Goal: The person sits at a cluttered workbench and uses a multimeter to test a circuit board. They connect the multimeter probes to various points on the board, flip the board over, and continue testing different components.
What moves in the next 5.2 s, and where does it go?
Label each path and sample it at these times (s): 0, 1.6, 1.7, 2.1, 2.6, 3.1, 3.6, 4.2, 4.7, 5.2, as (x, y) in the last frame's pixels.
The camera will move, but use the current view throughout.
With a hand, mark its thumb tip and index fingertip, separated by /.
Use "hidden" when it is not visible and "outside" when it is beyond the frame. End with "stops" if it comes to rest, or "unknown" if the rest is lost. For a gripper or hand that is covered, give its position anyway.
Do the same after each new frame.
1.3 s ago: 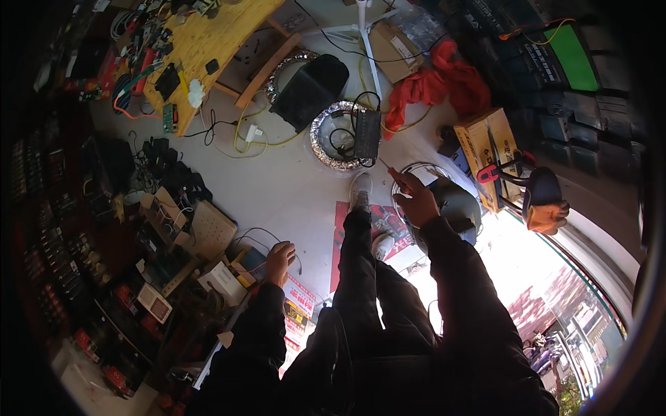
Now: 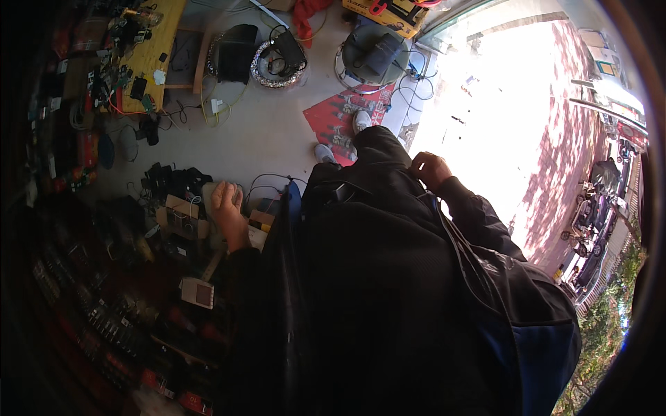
black smartphone: hidden (129, 36) (129, 36) (129, 36) (129, 36) (136, 34) (121, 26) (124, 20) (125, 24) (133, 31)
left hand: (228, 186)/(225, 180) (183, 221)/(183, 220) (180, 216)/(181, 215) (151, 223)/(152, 221) (191, 233)/(197, 235) (205, 222)/(217, 228) (208, 219)/(216, 222) (212, 225)/(219, 230) stops
right hand: (413, 172)/(415, 170) (266, 19)/(272, 16) (251, 16)/(254, 14) (264, 38)/(272, 28) (163, 39)/(156, 25) (154, 25)/(145, 18) (138, 26)/(133, 11) (137, 24)/(142, 5) (140, 27)/(143, 11) (148, 34)/(150, 18)

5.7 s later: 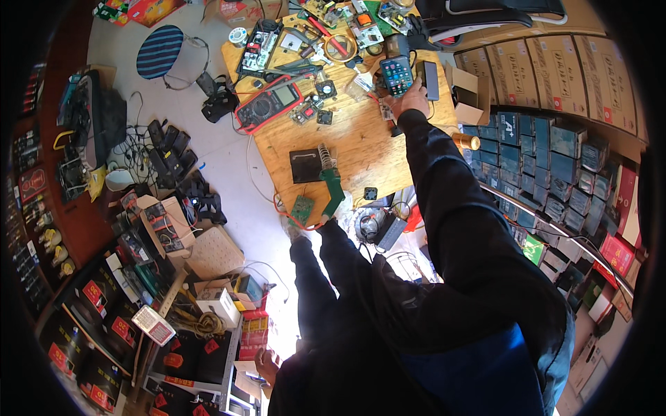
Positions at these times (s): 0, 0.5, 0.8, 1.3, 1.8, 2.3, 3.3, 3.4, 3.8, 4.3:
black smartphone: (396, 76) (411, 83) (394, 91) (372, 99) stops
left hand: (267, 353)/(262, 348) (267, 349)/(260, 345) (265, 349)/(259, 344) (268, 349)/(261, 344) (274, 347)/(270, 343) (283, 349)/(280, 346) (288, 346)/(291, 347) stops
right hand: (386, 98)/(421, 79) (395, 102)/(429, 93) (394, 92)/(426, 82) (378, 78)/(412, 69) (361, 73)/(385, 61) (379, 94)/(389, 69) (397, 123)/(390, 112) (404, 127)/(399, 117) (409, 131)/(403, 121) (411, 136)/(408, 124)

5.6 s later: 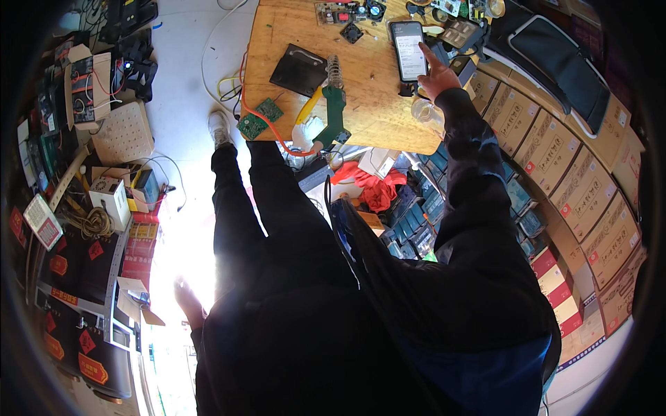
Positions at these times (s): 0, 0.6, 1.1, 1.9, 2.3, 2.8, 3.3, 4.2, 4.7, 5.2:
left hand: (183, 277)/(179, 270) (178, 274)/(178, 270) (182, 276)/(176, 269) (183, 276)/(176, 268) (180, 276)/(178, 271) (175, 258)/(169, 250) (161, 186)/(155, 160) (56, 241)/(47, 211) unknown
right hand: (422, 76)/(421, 42) (420, 104)/(425, 73) (416, 109)/(430, 77) (415, 106)/(423, 75) (410, 110)/(416, 78) (394, 98)/(399, 103) (364, 136)/(372, 118) (70, 257)/(55, 234) (64, 221)/(45, 167) unknown

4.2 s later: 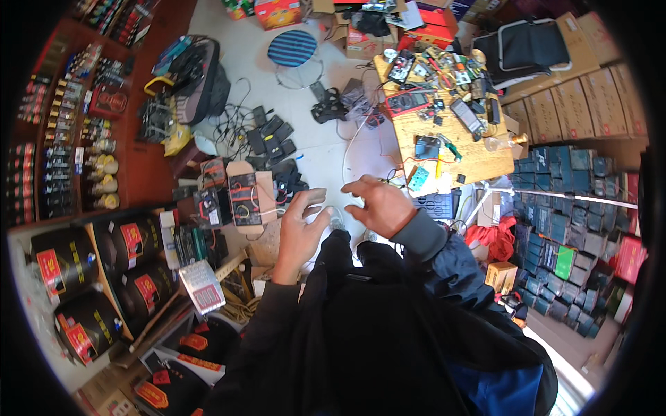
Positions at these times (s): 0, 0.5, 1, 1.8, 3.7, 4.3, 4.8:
left hand: (328, 210)/(323, 193) (287, 197)/(282, 178) (258, 122)/(257, 111) (277, 11)/(282, 8) outside (346, 0)/(350, 1) (353, 33)/(355, 37)
right hand: (351, 209)/(346, 190) (352, 187)/(354, 152) (317, 114)/(319, 88) (360, 39)/(372, 37) (370, 38)/(384, 42) (356, 49)/(367, 56) (349, 38)/(354, 44)

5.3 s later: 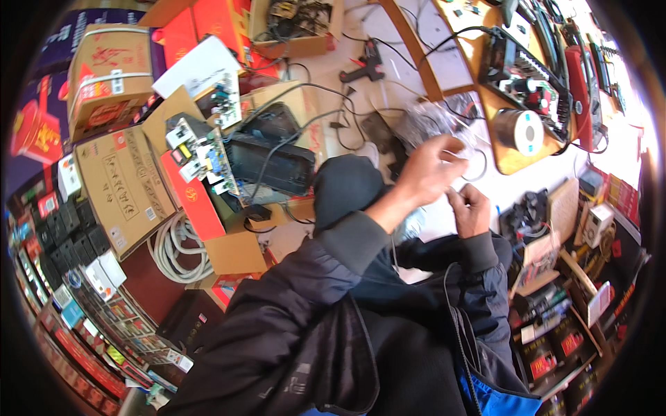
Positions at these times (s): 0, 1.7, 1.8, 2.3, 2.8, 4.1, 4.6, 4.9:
green circuit board with black power cord: (215, 166) (202, 153) (205, 153) (217, 142) (212, 142) outside (475, 100) (511, 162)
left hand: (465, 165)/(458, 150) (225, 180)/(204, 162) (226, 182)/(205, 165) (240, 188)/(212, 161) (240, 195)/(204, 144) (400, 173)/outside (480, 200)/(453, 68) (471, 245)/(512, 139)
right hand: (447, 191)/(459, 206) (433, 188)/(436, 177) (427, 182)/(428, 170) (430, 154)/(430, 148) (385, 129)/(384, 128) (511, 246)/(505, 219) (504, 317)/(509, 291) (507, 314)/(511, 287)

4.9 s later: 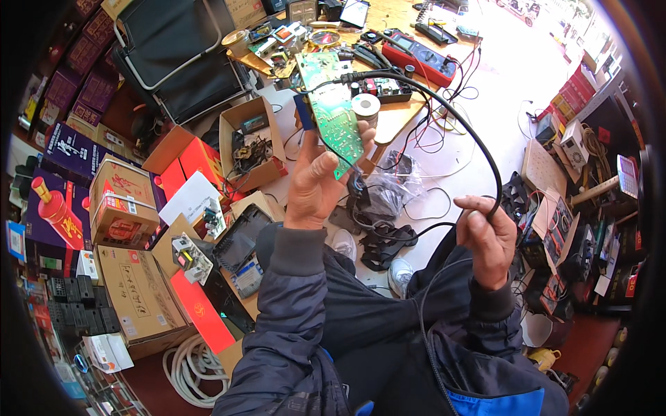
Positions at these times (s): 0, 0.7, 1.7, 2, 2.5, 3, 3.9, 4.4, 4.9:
green circuit board with black power cord: (330, 112) (397, 130) (426, 196) stops
left hand: (334, 157)/(340, 110) (415, 182)/(373, 128) (421, 229)/(409, 173) (423, 230)/(405, 181) (420, 231)/(406, 181) (415, 226)/(409, 170) stops
right hand: (476, 214)/(458, 197) (467, 200)/(454, 194) (451, 210)/(460, 192) (457, 207)/(458, 195) (455, 207)/(457, 193) (455, 206)/(455, 193) (454, 208)/(457, 196) stops

